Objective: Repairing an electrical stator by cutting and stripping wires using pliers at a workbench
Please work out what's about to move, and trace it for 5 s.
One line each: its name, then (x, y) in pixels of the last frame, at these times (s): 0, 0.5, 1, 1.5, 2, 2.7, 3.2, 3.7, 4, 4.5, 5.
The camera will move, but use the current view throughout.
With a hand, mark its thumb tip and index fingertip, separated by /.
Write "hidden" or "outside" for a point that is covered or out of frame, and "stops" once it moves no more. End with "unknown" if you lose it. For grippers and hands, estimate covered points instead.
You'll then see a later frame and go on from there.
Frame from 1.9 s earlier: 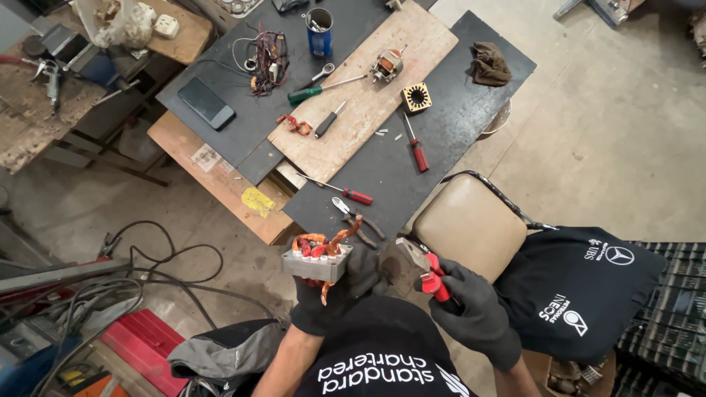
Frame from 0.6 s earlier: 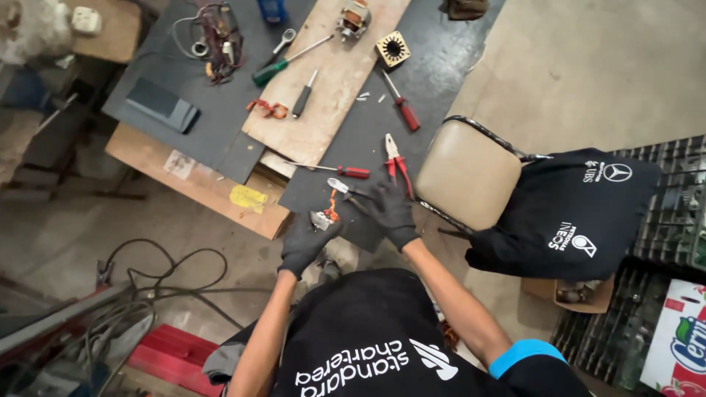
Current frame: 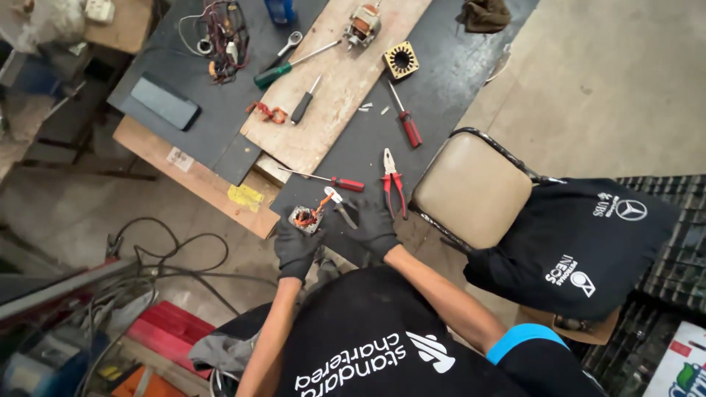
metal stator with copper windings: (306, 219) (313, 212) (313, 210) (310, 214) (304, 218) (302, 208) stops
black-handled diagonal cutters: (343, 206) (369, 220) (364, 223) (350, 224) (340, 222) (340, 220) (335, 221) (336, 221) (335, 221) (334, 217) (341, 220)
left hand: (327, 229)/(285, 213) (330, 212)/(290, 202) (327, 210)/(293, 204) (327, 225)/(311, 219) (320, 228)/(302, 220) (318, 224)/(298, 198) (318, 220)/(291, 201) (317, 220)/(291, 205) (316, 218)/(289, 205) (320, 214)/(291, 203) (318, 221)/(289, 210)
right hand: (338, 226)/(350, 198) (362, 236)/(374, 219) (364, 233)/(376, 221) (363, 238)/(365, 232) (355, 235)/(349, 227) (350, 230)/(346, 221) (343, 228)/(338, 218) (340, 230)/(339, 224) (337, 230)/(337, 221) (331, 226)/(334, 211) (351, 232)/(344, 213)

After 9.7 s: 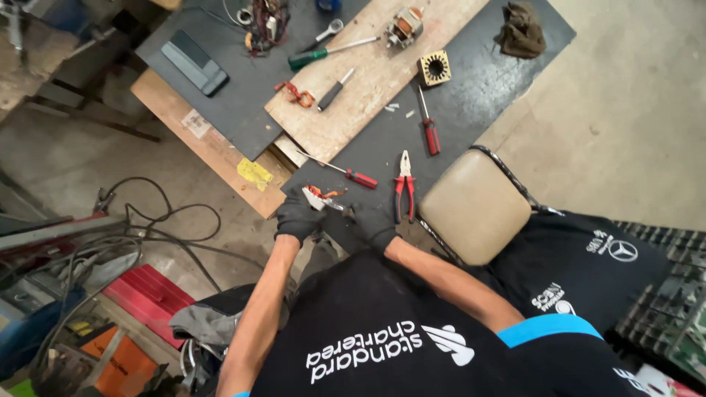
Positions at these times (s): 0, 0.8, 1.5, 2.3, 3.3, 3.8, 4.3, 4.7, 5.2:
right hand: (352, 223)/(353, 206) (346, 215)/(355, 205) (352, 220)/(350, 209) (344, 226)/(346, 204) (356, 224)/(350, 208) (352, 221)/(351, 202) (340, 197)/(341, 185) (339, 203)/(347, 208) (345, 219)/(346, 203)

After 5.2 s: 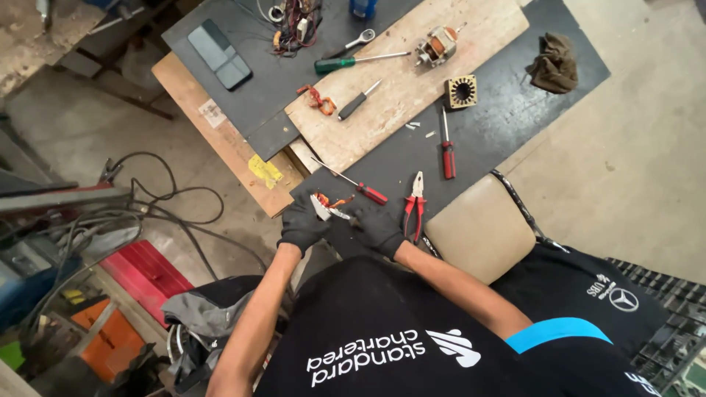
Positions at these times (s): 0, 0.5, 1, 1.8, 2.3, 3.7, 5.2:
metal stator with copper windings: (321, 206) (319, 210) (320, 198) (322, 210) (317, 210) (311, 216) (336, 248)
red-handled combination pliers: (415, 203) (415, 203) (415, 203) (415, 203) (415, 203) (415, 203) (418, 225)
black-handled diagonal cutters: (352, 219) (349, 224) (349, 222) (347, 227) (333, 214) (349, 220) (362, 229)
short strand of copper wire: (342, 202) (330, 199) (328, 189) (345, 198) (345, 196) (325, 163) (350, 139)
left hand: (334, 223)/(311, 199) (332, 219)/(312, 199) (334, 203)/(328, 183) (349, 211)/(340, 198) (347, 206)/(333, 196) (330, 166)/(329, 169) (334, 246)/(341, 228)
right hand: (350, 229)/(353, 213) (349, 230)/(355, 206) (365, 238)/(355, 227) (353, 252)/(349, 234) (329, 231)/(332, 227) (346, 238)/(364, 215) (424, 229)/(411, 225)

